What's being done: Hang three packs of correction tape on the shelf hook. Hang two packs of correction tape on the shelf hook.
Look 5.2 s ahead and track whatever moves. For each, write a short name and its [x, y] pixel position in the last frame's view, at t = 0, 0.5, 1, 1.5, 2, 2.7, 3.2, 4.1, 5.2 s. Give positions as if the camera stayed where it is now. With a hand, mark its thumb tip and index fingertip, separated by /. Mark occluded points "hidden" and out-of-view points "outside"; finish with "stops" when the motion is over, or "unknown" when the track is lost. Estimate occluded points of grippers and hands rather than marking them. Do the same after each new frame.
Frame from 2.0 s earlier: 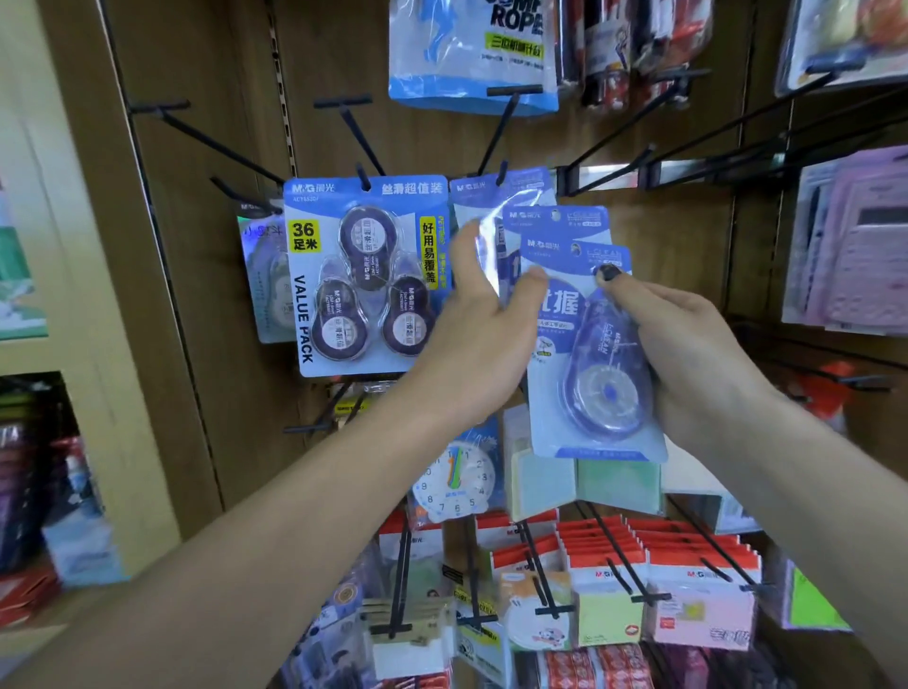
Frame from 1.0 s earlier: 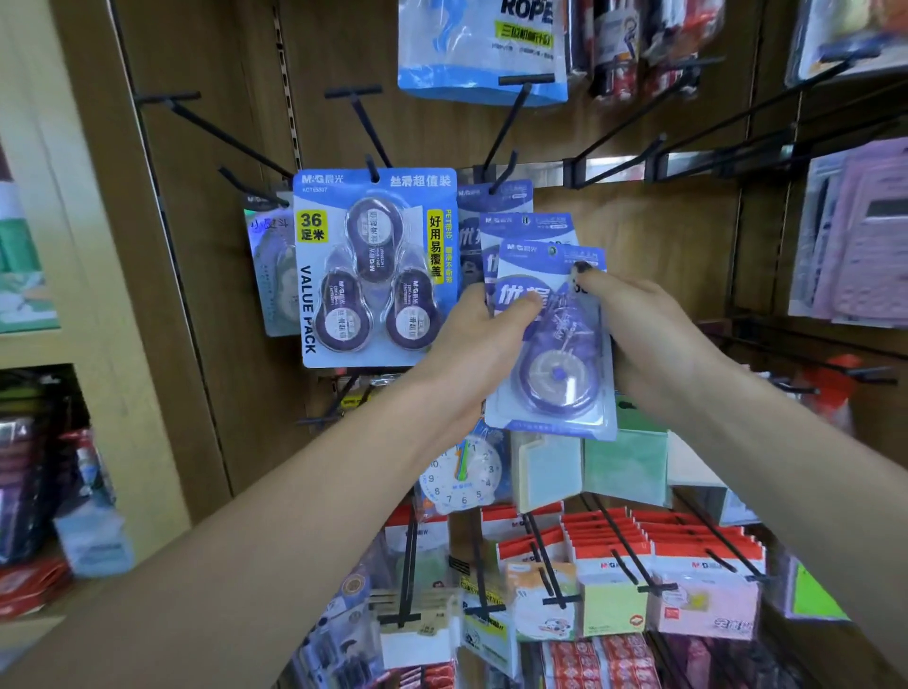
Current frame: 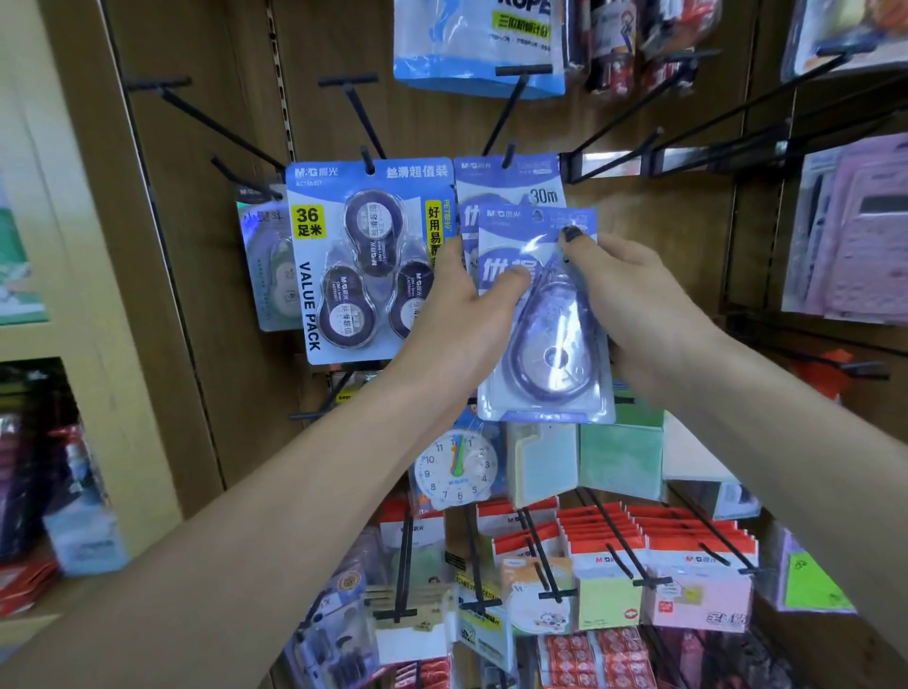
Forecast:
blue 30m correction tape pack: [543, 317] [528, 288] [536, 311] [536, 283] [522, 235] [507, 248] [495, 246] hidden hidden
blue 30m correction tape pack: [508, 192] [494, 201] [492, 222] hidden hidden hidden hidden hidden hidden
left hand: [518, 274]/[503, 242] [524, 283]/[467, 255] [528, 287]/[474, 253] [533, 283]/[486, 229] [512, 235]/[464, 182] [538, 298]/[495, 261] [561, 312]/[528, 305] outside outside
right hand: [562, 236]/[537, 263] [529, 234]/[519, 252] [530, 230]/[521, 270] [553, 252]/[549, 209] [531, 194]/[533, 166] [499, 213]/[518, 230] [528, 245]/[547, 263] outside outside

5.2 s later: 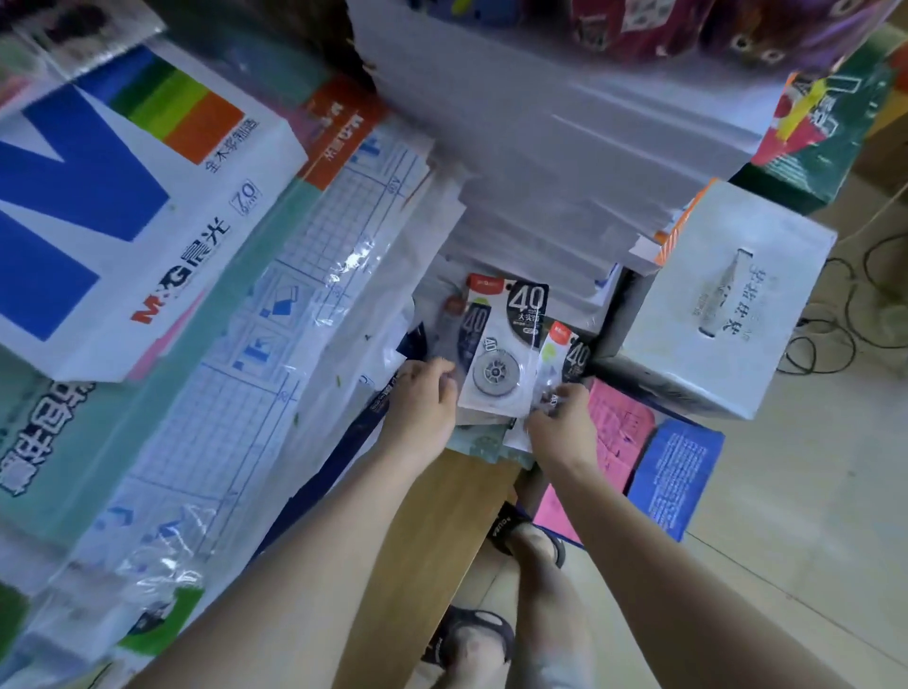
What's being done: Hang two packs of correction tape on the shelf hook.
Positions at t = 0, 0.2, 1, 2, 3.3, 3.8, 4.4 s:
white and blue 40 correction tape pack: [457, 341] [461, 352] [473, 383] [463, 381] [434, 477] [425, 501] [400, 522]
white and black 40 correction tape pack: [502, 345] [509, 353] [494, 306] [461, 287] [482, 433] [412, 391] [380, 412]
white and blue 40 correction tape pack: hidden hidden hidden hidden hidden [464, 389] [428, 397]
left hand: [445, 380]/[451, 370] [445, 377]/[460, 378] [487, 362]/[447, 350] [481, 362]/[471, 348] [440, 458]/[443, 437] [431, 448]/[439, 433] [408, 478]/[398, 457]
right hand: [540, 421]/[553, 394] [540, 412]/[547, 389] [526, 367]/[506, 379] [497, 356]/[508, 375] [481, 434]/[499, 462] [468, 441]/[448, 455] [477, 401]/[498, 401]

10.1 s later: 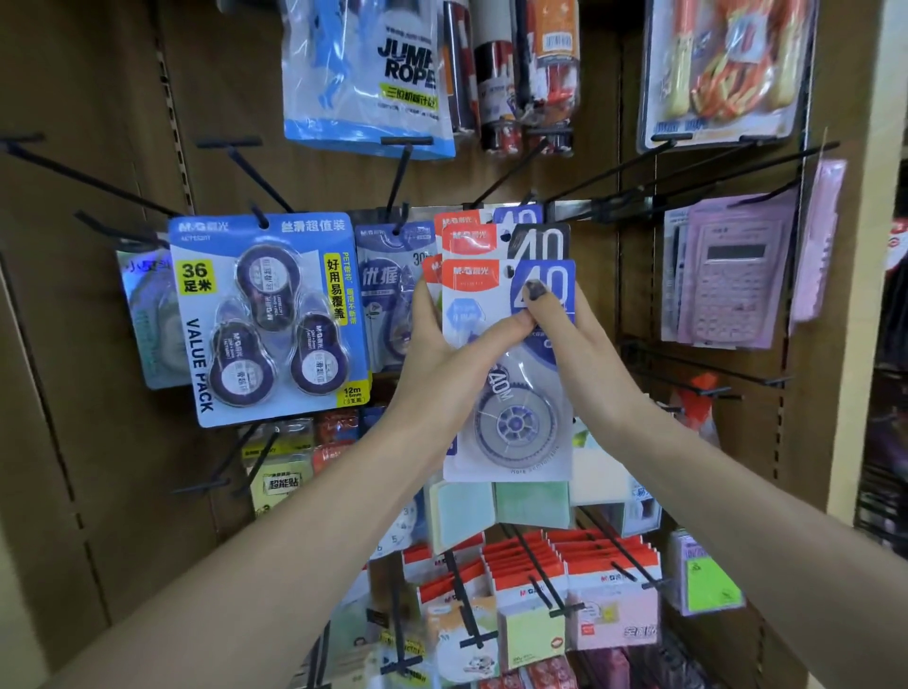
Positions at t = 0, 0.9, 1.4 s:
white and blue 40 correction tape pack: [508, 369] [525, 350] [538, 353]
white and black 40 correction tape pack: [504, 246] [531, 223] [544, 221]
white and blue 40 correction tape pack: [494, 216] [526, 194] [536, 196]
left hand: [530, 320]/[484, 276] [553, 291]/[510, 245] [566, 291]/[532, 252]
right hand: [529, 295]/[517, 275] [553, 266]/[542, 251] [568, 259]/[552, 249]

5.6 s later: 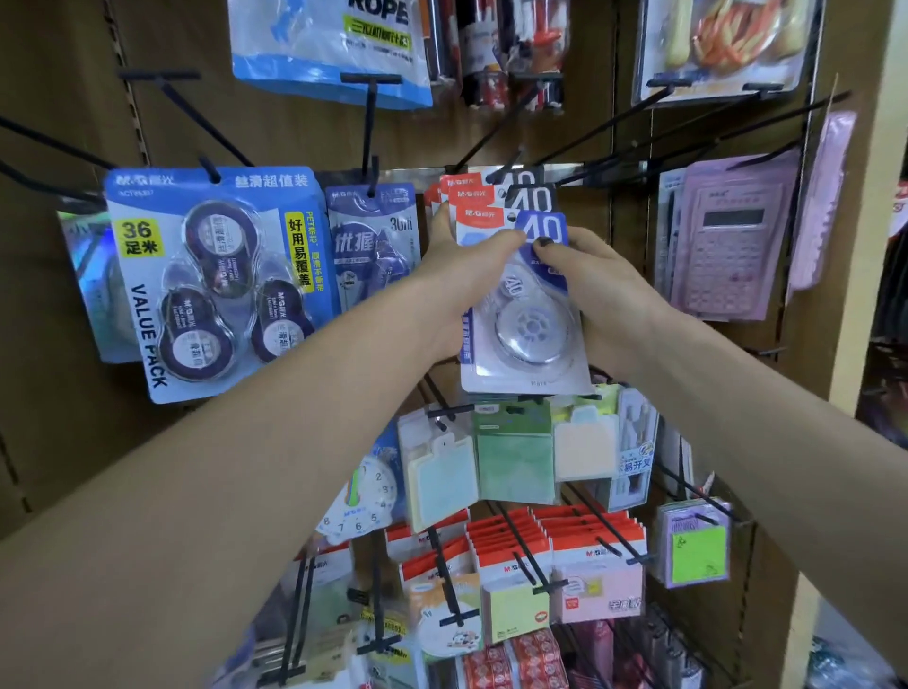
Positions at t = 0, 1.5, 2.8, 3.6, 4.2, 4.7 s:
white and blue 40 correction tape pack: [521, 301] [533, 293] [507, 275] [518, 283] [518, 245] [498, 254]
white and black 40 correction tape pack: [504, 199] [518, 161] [432, 216] stops
left hand: [540, 221]/[471, 210] [525, 231]/[479, 191] [506, 232]/[439, 241] [508, 284]/[472, 284] [517, 256]/[485, 251] [497, 264]/[467, 259]
right hand: [539, 244]/[533, 235] [565, 227]/[546, 197] [526, 225]/[524, 216] [545, 225]/[540, 206] [548, 179]/[549, 167] [517, 200]/[524, 194]

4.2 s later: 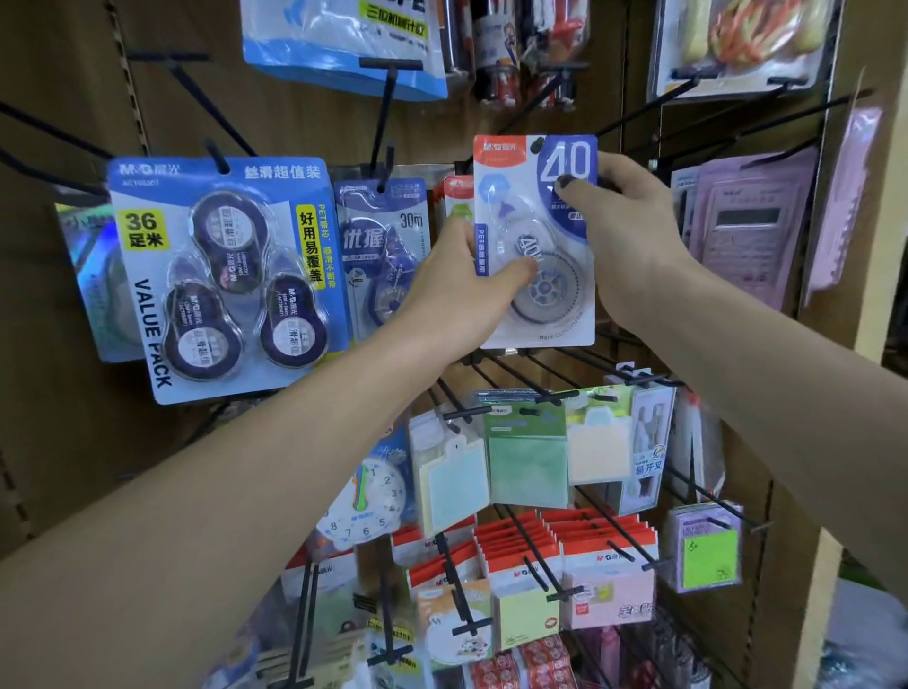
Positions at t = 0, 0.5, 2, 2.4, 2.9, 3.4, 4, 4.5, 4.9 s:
white and blue 40 correction tape pack: [535, 241] [511, 252] hidden hidden hidden hidden hidden hidden hidden
left hand: [535, 252]/[502, 247] [511, 261]/[478, 257] outside outside outside outside outside outside outside
right hand: [566, 174]/[566, 162] [532, 196]/[538, 191] outside outside outside outside outside outside outside

